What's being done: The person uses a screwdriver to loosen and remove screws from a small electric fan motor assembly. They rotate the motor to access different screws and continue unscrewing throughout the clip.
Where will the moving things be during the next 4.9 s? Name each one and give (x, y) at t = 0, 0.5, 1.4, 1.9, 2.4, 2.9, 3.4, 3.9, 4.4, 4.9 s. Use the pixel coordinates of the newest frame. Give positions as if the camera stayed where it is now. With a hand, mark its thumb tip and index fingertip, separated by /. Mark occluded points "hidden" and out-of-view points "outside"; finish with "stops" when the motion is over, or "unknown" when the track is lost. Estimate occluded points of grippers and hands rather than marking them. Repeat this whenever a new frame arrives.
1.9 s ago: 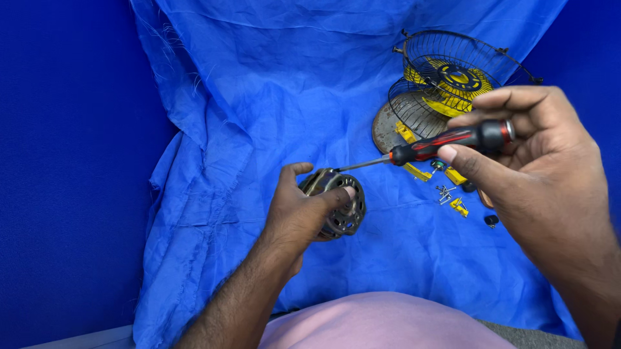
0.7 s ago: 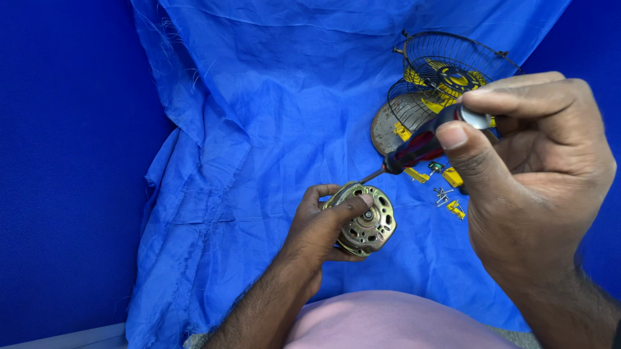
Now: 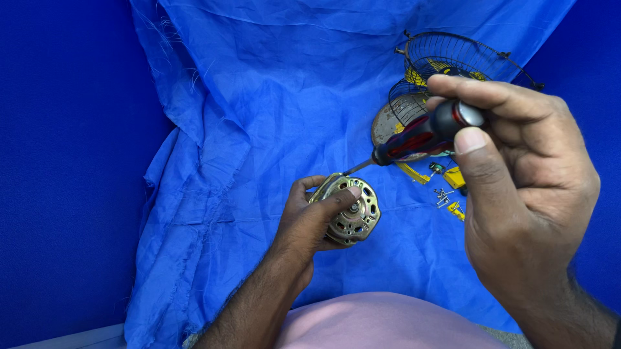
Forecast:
metal fan motor: (345, 209) (335, 212) (323, 201) (322, 199) (320, 195) (314, 195) (310, 193) (292, 182) (283, 175) (286, 173)
black and red screwdriver: (412, 142) (412, 147) (428, 136) (426, 135) (424, 132) (416, 135) (406, 141) (386, 135) (378, 138) (379, 149)
left hand: (356, 188)/(328, 185) (350, 198)/(329, 186) (346, 190)/(302, 172) (348, 182)/(301, 171) (346, 179)/(299, 170) (340, 177)/(293, 170) (334, 175)/(290, 171) (317, 165)/(266, 157) (309, 167)/(265, 147) (312, 166)/(257, 144)
right hand: (468, 139)/(476, 105) (482, 136)/(497, 113) (517, 113)/(525, 109) (519, 113)/(528, 98) (521, 106)/(520, 96) (517, 106)/(515, 98) (498, 112)/(492, 96) (472, 109)/(455, 103) (433, 130)/(410, 121) (398, 165)/(386, 131)

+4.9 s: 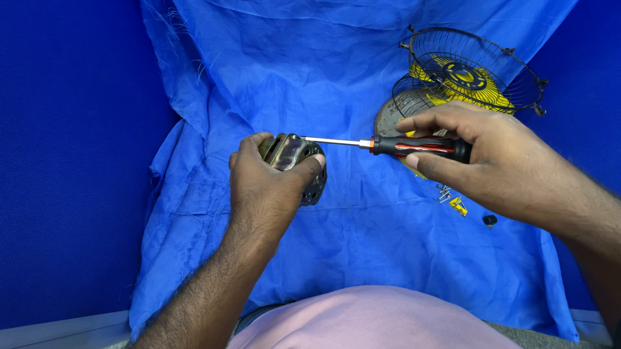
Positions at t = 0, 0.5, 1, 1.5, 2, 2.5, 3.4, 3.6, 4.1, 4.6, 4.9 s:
metal fan motor: (294, 167) (299, 171) (301, 172) (302, 171) (307, 186) stops
black and red screwdriver: (392, 146) (397, 150) (397, 153) (396, 165) (405, 173) (405, 177) (406, 175) (406, 176) (405, 174) (406, 172) (406, 178)
left hand: (321, 161)/(267, 137) (326, 168)/(271, 143) (329, 169)/(274, 141) (330, 170)/(273, 141) (335, 190)/(284, 155) (339, 188)/(286, 158) stops
right hand: (411, 164)/(401, 128) (405, 167)/(399, 147) (403, 168)/(398, 149) (409, 162)/(395, 169) (407, 191)/(399, 161) (406, 195)/(383, 169) (413, 194)/(405, 170) (424, 187)/(405, 173) (425, 188)/(414, 176) (413, 190)/(410, 173) (424, 190)/(423, 189)

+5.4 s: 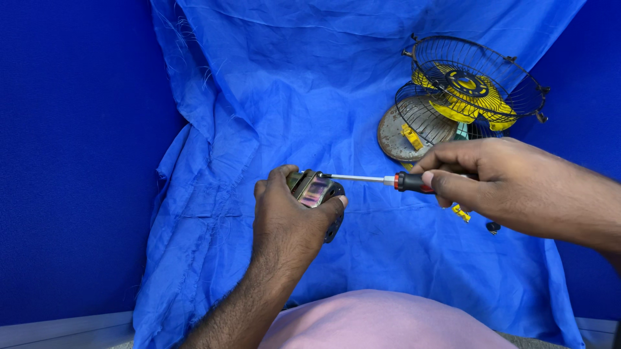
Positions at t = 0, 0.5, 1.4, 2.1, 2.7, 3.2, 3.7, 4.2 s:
right hand: (419, 188)/(411, 182) (418, 196)/(416, 189) (419, 202)/(412, 179) (420, 194)/(415, 190) (413, 200)/(407, 181) (428, 204)/(410, 177) (413, 199)/(396, 164) (430, 210)/(417, 183)

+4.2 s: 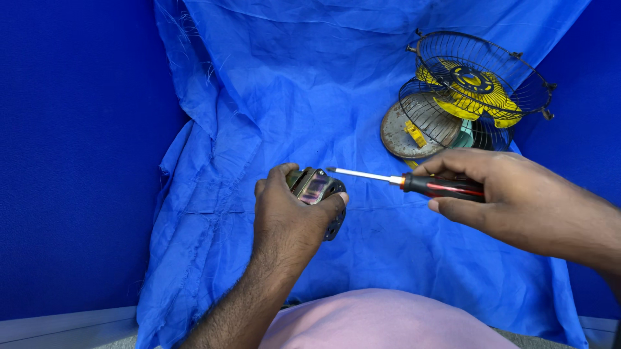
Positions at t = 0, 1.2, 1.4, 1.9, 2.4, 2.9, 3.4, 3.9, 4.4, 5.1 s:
metal fan motor: (316, 198) (329, 170) (323, 177) (321, 176) (323, 174) (319, 171) (317, 173) (315, 171) (317, 169) (320, 171)
black and red screwdriver: (417, 184) (413, 174) (426, 188) (429, 193) (430, 197) (421, 212) (423, 201) (420, 199) (422, 197) (423, 202)
left hand: (347, 197)/(291, 167) (362, 188)/(316, 122) (354, 193)/(317, 143) (352, 193)/(317, 142) (352, 193)/(319, 141) (346, 191)/(318, 138) (344, 193)/(315, 141) (344, 192)/(317, 139) (345, 189)/(318, 136) (347, 193)/(322, 136)
right hand: (434, 207)/(421, 180) (422, 211)/(410, 170) (449, 212)/(431, 185) (448, 202)/(446, 203) (450, 208)/(450, 215) (445, 215)/(419, 227) (438, 222)/(428, 207) (435, 225)/(430, 206) (433, 222)/(424, 201) (424, 229)/(423, 202)

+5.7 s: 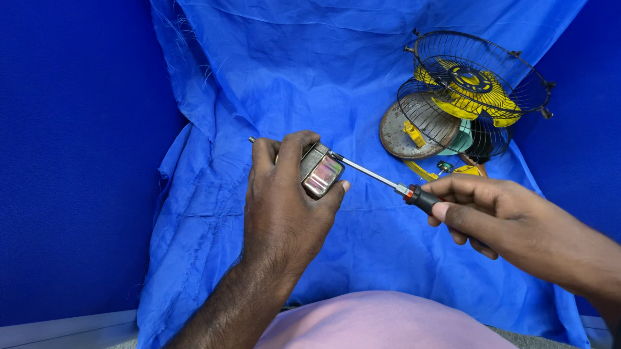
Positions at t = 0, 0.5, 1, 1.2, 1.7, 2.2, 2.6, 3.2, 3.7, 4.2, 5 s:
metal fan motor: (314, 169) (311, 166) (311, 167) (312, 166) (306, 165) (305, 167) (303, 171) (303, 194) (305, 205) (309, 190) (318, 173)
black and red screwdriver: (418, 198) (417, 197) (417, 193) (418, 192) (410, 195) (408, 194) (402, 197) (391, 217) (393, 214) (410, 206) (437, 202)
left hand: (343, 188)/(311, 135) (339, 185)/(307, 135) (340, 186)/(308, 137) (341, 185)/(307, 136) (337, 182)/(302, 135) (335, 185)/(300, 140) (332, 188)/(298, 142) (328, 210)/(298, 171) (331, 220)/(302, 181) (335, 210)/(305, 164) (345, 195)/(313, 148)
right hand: (435, 211)/(425, 203) (443, 213)/(426, 207) (440, 209)/(427, 198) (425, 220)/(423, 186) (418, 223)/(417, 191) (428, 215)/(414, 191) (411, 215)/(398, 193) (401, 240)/(397, 229) (394, 232)/(392, 212) (416, 225)/(412, 199) (439, 226)/(435, 196)

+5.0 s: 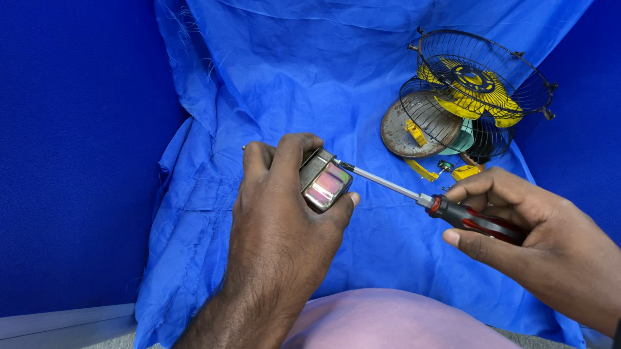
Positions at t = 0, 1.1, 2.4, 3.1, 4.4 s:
metal fan motor: (316, 177) (316, 172) (305, 179) (303, 181) (307, 186)
black and red screwdriver: (446, 211) (426, 212) (415, 213) (410, 209) (413, 206)
left hand: (346, 203)/(312, 150) (347, 196)/(312, 138) (336, 201)/(300, 146) (334, 198)/(296, 151) (335, 204)/(299, 157)
right hand: (448, 238)/(444, 204) (438, 234)/(428, 235) (441, 227)/(423, 211) (426, 234)/(415, 205) (424, 220)/(410, 198)

